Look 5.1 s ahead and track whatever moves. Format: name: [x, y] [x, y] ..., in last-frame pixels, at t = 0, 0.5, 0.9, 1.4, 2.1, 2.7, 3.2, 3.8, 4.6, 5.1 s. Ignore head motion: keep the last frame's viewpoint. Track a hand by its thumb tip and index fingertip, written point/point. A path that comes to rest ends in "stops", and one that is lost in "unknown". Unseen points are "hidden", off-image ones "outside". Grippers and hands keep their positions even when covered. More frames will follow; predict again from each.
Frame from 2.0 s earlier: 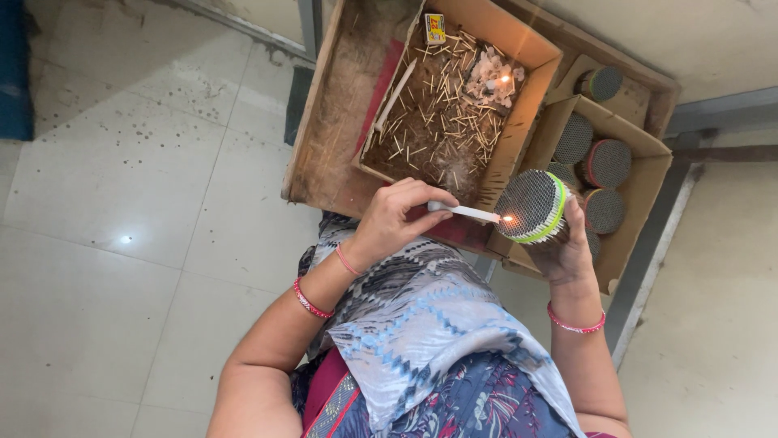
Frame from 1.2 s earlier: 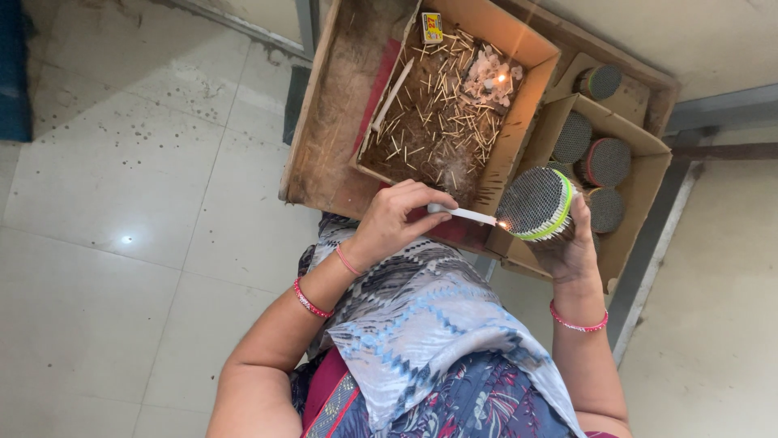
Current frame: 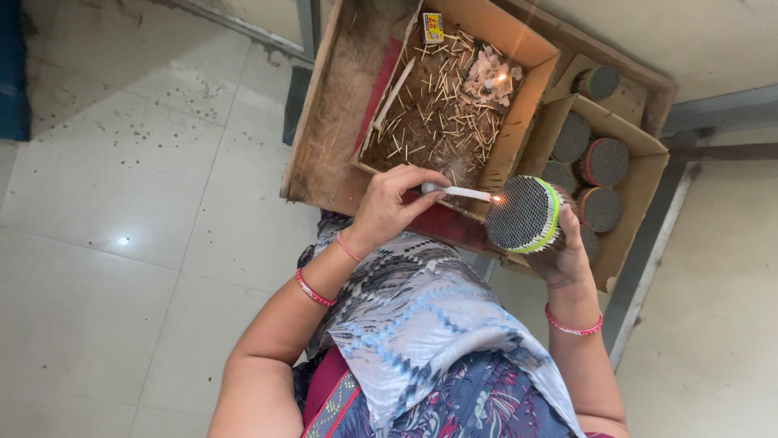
lit white candle: [458, 191] [462, 182] [462, 187] [461, 192] [468, 210] [458, 204] [461, 211] [467, 209] [473, 220] [464, 185]
stick bundle with green band: [526, 215] [512, 223] [514, 222] [517, 221] [520, 218] [523, 217] [527, 214] [525, 214] [523, 210] [510, 222]
left hand: [441, 196]/[444, 184] [443, 187]/[447, 174] [443, 193]/[445, 181] [442, 197]/[444, 185] [449, 215]/[453, 201] [440, 208]/[445, 195] [443, 215]/[448, 202] [448, 213]/[455, 200] [455, 224]/[460, 210] [445, 188]/[449, 175]
right hand: [572, 207]/[534, 189] [551, 216]/[514, 198] [552, 214]/[517, 197] [552, 213]/[521, 195] [560, 210]/[526, 193] [563, 210]/[529, 190] [568, 207]/[532, 189] [563, 205]/[528, 191] [560, 200]/[529, 185] [544, 214]/[512, 199]

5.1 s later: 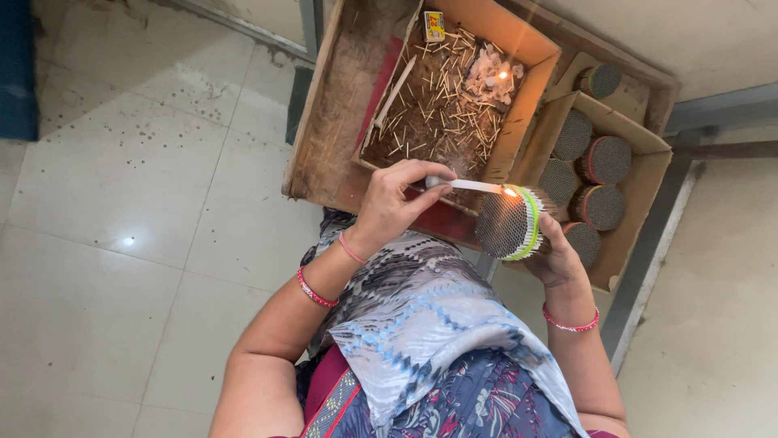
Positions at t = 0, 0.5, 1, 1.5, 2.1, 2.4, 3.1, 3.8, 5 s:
lit white candle: [466, 185] [453, 194] [462, 191] [472, 199] [462, 215] [457, 189] [482, 138] [504, 122] [546, 96]
stick bundle with green band: [512, 223] [522, 220] [520, 220] [518, 219] [532, 214] [526, 216] [480, 206] [486, 188] [526, 174]
left hand: [447, 188]/[450, 175] [436, 197]/[439, 184] [445, 195]/[448, 182] [455, 204]/[458, 189] [445, 218]/[450, 205] [439, 192]/[442, 179] [445, 170]/[447, 164] [486, 119]/[473, 56] [537, 115]/[517, 30]
right hand: [546, 215]/[514, 199] [563, 215]/[528, 194] [561, 215]/[524, 195] [557, 213]/[523, 192] [577, 206]/[537, 187] [571, 210]/[533, 188] [520, 215]/[488, 162] [517, 173]/[491, 148] [555, 157]/[517, 129]

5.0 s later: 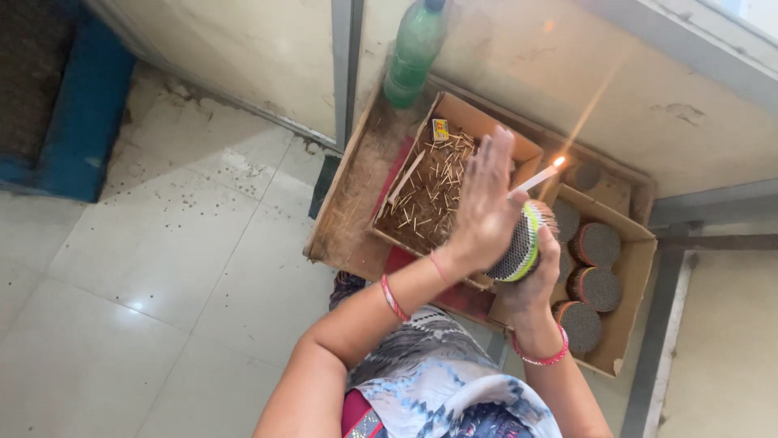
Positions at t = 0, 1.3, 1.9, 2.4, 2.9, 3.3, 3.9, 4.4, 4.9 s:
lit white candle: [531, 183] [578, 186] [558, 188] [551, 207] [460, 229] [453, 260] [456, 261] [451, 259] [448, 259]
stick bundle with green band: [518, 241] [503, 243] [507, 240] [543, 278] [506, 276] [499, 290] [503, 293] stops
left hand: [520, 194]/[503, 137] [585, 289]/[587, 189] [603, 313]/[625, 206] [499, 187]/[509, 156] [441, 235]/[448, 226] [430, 261]/[434, 253] stops
right hand: [543, 230]/[510, 207] [576, 270]/[532, 218] [581, 282]/[574, 204] [590, 290]/[535, 226] [546, 268]/[510, 244] [529, 295]/[498, 278] [533, 291]/[501, 276] [534, 292]/[507, 278] [537, 292]/[510, 280]

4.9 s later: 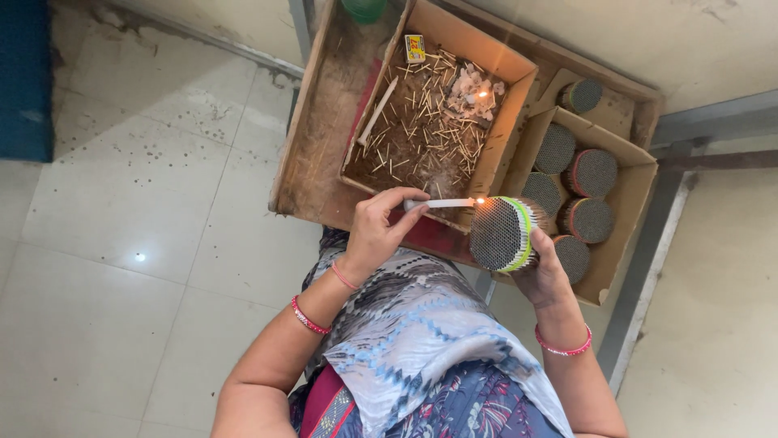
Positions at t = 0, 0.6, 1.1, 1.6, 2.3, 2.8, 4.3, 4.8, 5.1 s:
lit white candle: [439, 203] [445, 210] [443, 211] [437, 204] [456, 217] [462, 225] [459, 220] [458, 213] [449, 209]
stick bundle with green band: [506, 234] [506, 230] [506, 229] [505, 229] [507, 225] [509, 222] stops
left hand: [423, 209]/[423, 196] [427, 215]/[427, 201] [428, 217]/[428, 204] [423, 210]/[422, 199] [440, 223]/[439, 209] [444, 229]/[443, 215] [441, 225]/[441, 210] [440, 219]/[440, 204] [436, 215]/[434, 202]
right hand: [538, 230]/[508, 218] [538, 226]/[508, 208] [539, 223]/[510, 209] [538, 224]/[509, 211] [535, 219]/[508, 208] [539, 215]/[511, 205] [547, 212]/[517, 199] stops

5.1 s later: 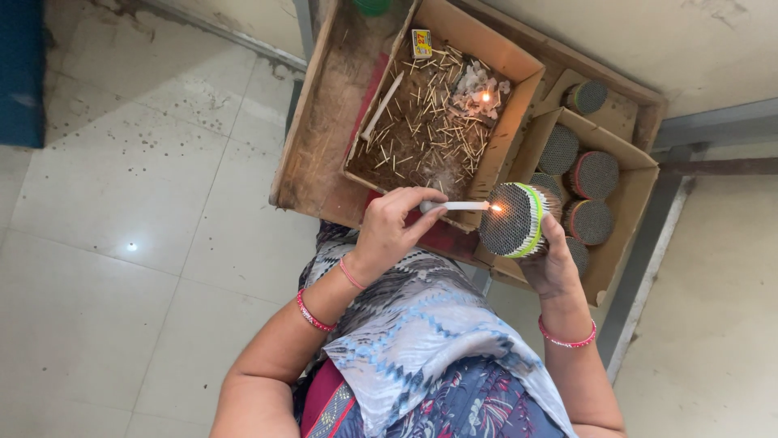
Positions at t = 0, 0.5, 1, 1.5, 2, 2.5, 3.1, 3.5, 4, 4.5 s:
lit white candle: [456, 206] [457, 216] [462, 218] [466, 224] [454, 212] [450, 198] [453, 196] [463, 217] [470, 223] [471, 229]
stick bundle with green band: [517, 220] [523, 218] [526, 214] [529, 211] [527, 216] [522, 220] [524, 217] [530, 212] [529, 210] [532, 206]
left hand: [442, 211]/[441, 198] [442, 221]/[441, 208] [446, 223]/[445, 209] [452, 229]/[452, 216] [440, 216]/[439, 203] [437, 203]/[436, 190] [438, 200]/[439, 187] [450, 223]/[449, 209] [455, 227]/[455, 215] [458, 234]/[458, 220]
right hand: [551, 216]/[520, 198] [558, 211]/[527, 194] [560, 209]/[529, 191] [565, 205]/[534, 188] [567, 212]/[534, 191] [565, 216]/[531, 194] [565, 214]/[531, 192] [569, 207]/[533, 189] [569, 204]/[534, 186] [574, 202]/[539, 182]

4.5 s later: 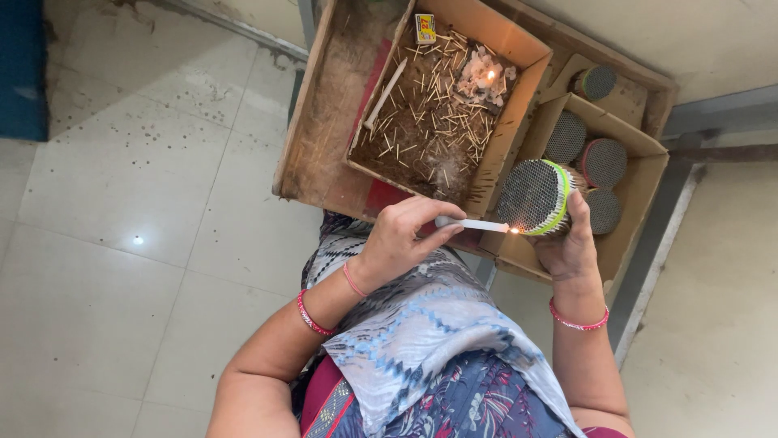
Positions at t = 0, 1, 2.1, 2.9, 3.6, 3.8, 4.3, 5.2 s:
lit white candle: [473, 224] [467, 214] [472, 189] [468, 208] [452, 212] [431, 202] [410, 150] [468, 143]
stick bundle with green band: [536, 198] [536, 202] [514, 216] [549, 211] [538, 235] stops
stick bundle with orange band: [585, 245] [585, 245] [585, 245] [585, 245] [585, 245] [585, 245] [564, 241] [486, 200]
left hand: [459, 229]/[459, 215] [451, 218]/[451, 205] [458, 196]/[458, 181] [455, 212]/[454, 200] [435, 213]/[438, 203] [412, 204]/[413, 194] [387, 159]/[392, 151] [436, 158]/[442, 149]
right hand: [579, 194]/[543, 174] [580, 197]/[541, 177] [549, 208]/[515, 192] [577, 212]/[541, 193] [539, 231]/[535, 219] [518, 221]/[523, 208] [529, 253]/[584, 236] [509, 213]/[482, 168]

